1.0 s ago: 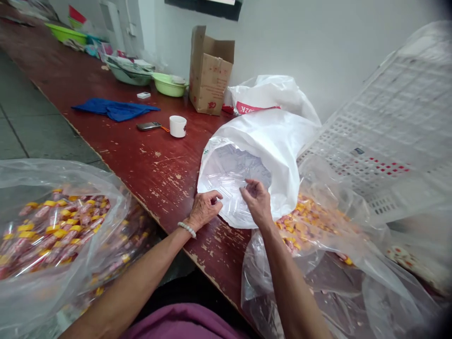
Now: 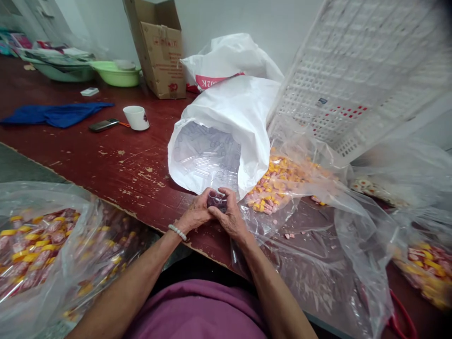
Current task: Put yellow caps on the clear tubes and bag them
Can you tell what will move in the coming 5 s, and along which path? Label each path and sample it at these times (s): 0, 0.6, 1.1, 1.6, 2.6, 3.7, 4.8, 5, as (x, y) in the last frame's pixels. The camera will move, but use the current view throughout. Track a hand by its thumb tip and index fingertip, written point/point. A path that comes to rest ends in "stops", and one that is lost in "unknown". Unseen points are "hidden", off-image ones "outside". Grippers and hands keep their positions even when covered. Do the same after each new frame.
bunch of clear tubes: (217, 201) (226, 212) (222, 218) (252, 226) (253, 228) stops
yellow cap with pink stem: hidden hidden hidden hidden (276, 214) (259, 221) stops
yellow cap with pink stem: hidden hidden hidden hidden hidden (281, 236) (261, 233) (262, 234)
left hand: (222, 211)/(219, 197) (230, 216)/(231, 205) (234, 239)/(236, 218) (258, 238)/(262, 223) (255, 241)/(264, 221) (251, 243)/(261, 225) stops
right hand: (212, 207)/(221, 190) (207, 226)/(235, 186) (301, 203)/(300, 203) (270, 203)/(269, 204) (279, 219)/(280, 217) (283, 239)/(273, 231) (306, 219)/(306, 210) (303, 226)/(303, 215)

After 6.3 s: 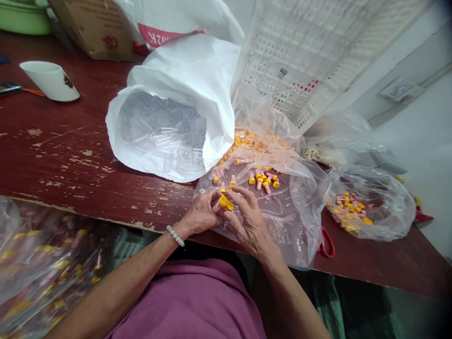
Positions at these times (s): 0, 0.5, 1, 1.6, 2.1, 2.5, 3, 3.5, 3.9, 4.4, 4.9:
bunch of clear tubes: (221, 205) (219, 200) (221, 207) (224, 211) (215, 205) (204, 207) outside hidden hidden hidden hidden
left hand: (220, 218)/(224, 205) (218, 216)/(223, 202) (218, 220)/(226, 203) (222, 225)/(230, 211) (217, 226)/(222, 206) (214, 232)/(217, 217) outside outside (144, 148)/(155, 145) (160, 145)/(155, 146) (141, 162)/(154, 155)
right hand: (228, 210)/(225, 194) (250, 196)/(247, 186) (268, 190)/(267, 181) (233, 214)/(226, 206) (207, 233)/(222, 187) (194, 229)/(193, 200) (185, 216)/(180, 192) (199, 168)/(189, 157) (183, 151)/(175, 149) (185, 154)/(184, 147) (178, 164)/(182, 159)

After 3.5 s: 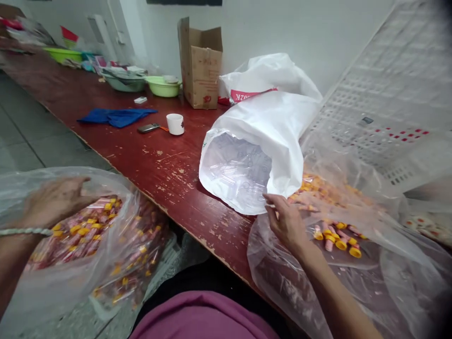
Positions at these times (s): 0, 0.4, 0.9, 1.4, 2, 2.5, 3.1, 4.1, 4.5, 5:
bunch of clear tubes: hidden hidden hidden hidden hidden (229, 190) (241, 208) (234, 213) (239, 215) (245, 214)
left hand: (103, 190)/(94, 186) (223, 176)/(229, 174) (231, 174)/(225, 174) (217, 187)/(227, 183) (221, 185)/(225, 181) (233, 188)/(230, 189) (251, 210)/(251, 197) (247, 227)/(244, 215) (247, 232)/(248, 219) (257, 228)/(254, 209)
right hand: (268, 206)/(260, 194) (249, 184)/(242, 180) (253, 188)/(252, 181) (243, 195)/(246, 190) (245, 199)/(245, 193) (245, 197)/(242, 188) (257, 209)/(254, 192) (243, 213)/(247, 199) (247, 214)/(251, 204) (365, 248)/(354, 240)

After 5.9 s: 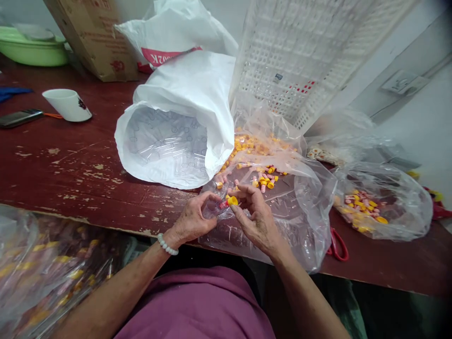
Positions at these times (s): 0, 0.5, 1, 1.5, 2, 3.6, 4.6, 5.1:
bunch of clear tubes: (214, 207) (209, 196) (212, 201) (219, 204) (205, 195) (202, 198) (206, 203) hidden
yellow cap with pink stem: (231, 202) (221, 192) (224, 198) (220, 195) (215, 192) (214, 196) hidden hidden
yellow cap with pink stem: hidden hidden (268, 179) (230, 200) (208, 189) (209, 194) hidden hidden
left hand: (219, 217)/(222, 204) (221, 209)/(217, 195) (217, 211)/(220, 199) (220, 215)/(224, 203) (214, 206)/(209, 198) (207, 209)/(206, 199) (210, 218)/(213, 207) unknown
right hand: (236, 206)/(238, 186) (263, 190)/(256, 180) (269, 183)/(269, 180) (240, 206)/(236, 193) (263, 180)/(266, 177) (257, 180)/(258, 180) (203, 228)/(203, 202) (225, 205)/(224, 188)

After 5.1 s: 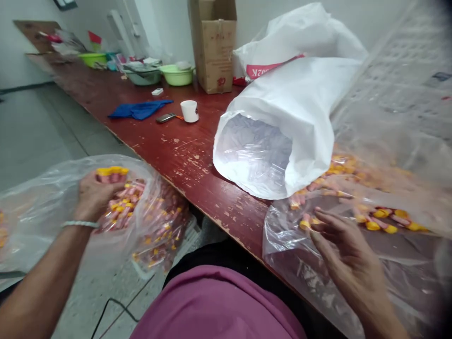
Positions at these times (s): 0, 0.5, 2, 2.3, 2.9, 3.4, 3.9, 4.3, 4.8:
bunch of clear tubes: hidden hidden hidden (277, 167) (263, 171) (253, 174) (262, 186) (260, 198) (275, 223)
right hand: (315, 235)/(318, 215) (292, 188)/(281, 179) (301, 171)/(304, 163) (277, 177)/(282, 174) (271, 174)/(273, 164) (262, 174)/(267, 165) (278, 170)/(270, 168) (396, 228)/(387, 219) (380, 231)/(373, 223)

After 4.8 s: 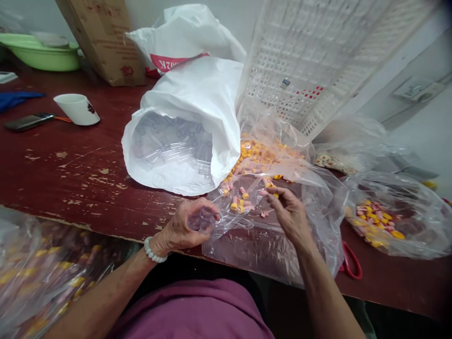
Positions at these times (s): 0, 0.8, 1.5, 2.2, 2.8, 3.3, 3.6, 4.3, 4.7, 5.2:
bunch of clear tubes: (201, 219) (210, 220) (216, 218) (199, 208) (217, 215) (222, 220) (209, 209) (204, 209) (219, 214) (218, 213)
yellow cap with pink stem: hidden hidden (247, 212) (209, 201) (227, 213) (227, 212) (212, 201) (205, 202) (222, 206) hidden
yellow cap with pink stem: hidden hidden hidden hidden (258, 208) (233, 220) (219, 207) (213, 207) hidden hidden
yellow cap with pink stem: hidden hidden hidden hidden hidden hidden hidden hidden (239, 213) (220, 206)
left hand: (208, 228)/(217, 216) (224, 230)/(224, 217) (221, 231)/(228, 218) (215, 218)/(208, 205) (220, 227)/(224, 215) (224, 232)/(227, 222) (217, 222)/(214, 212) (210, 220)/(209, 212) (224, 227)/(225, 216) (225, 227)/(227, 213)
right hand: (270, 193)/(268, 189) (258, 207)/(246, 196) (248, 216)/(247, 207) (275, 195)/(271, 189) (265, 208)/(266, 195) (235, 219)/(231, 207) (259, 208)/(252, 198) (255, 204)/(250, 196) (238, 212)/(238, 205) (224, 230)/(220, 219)

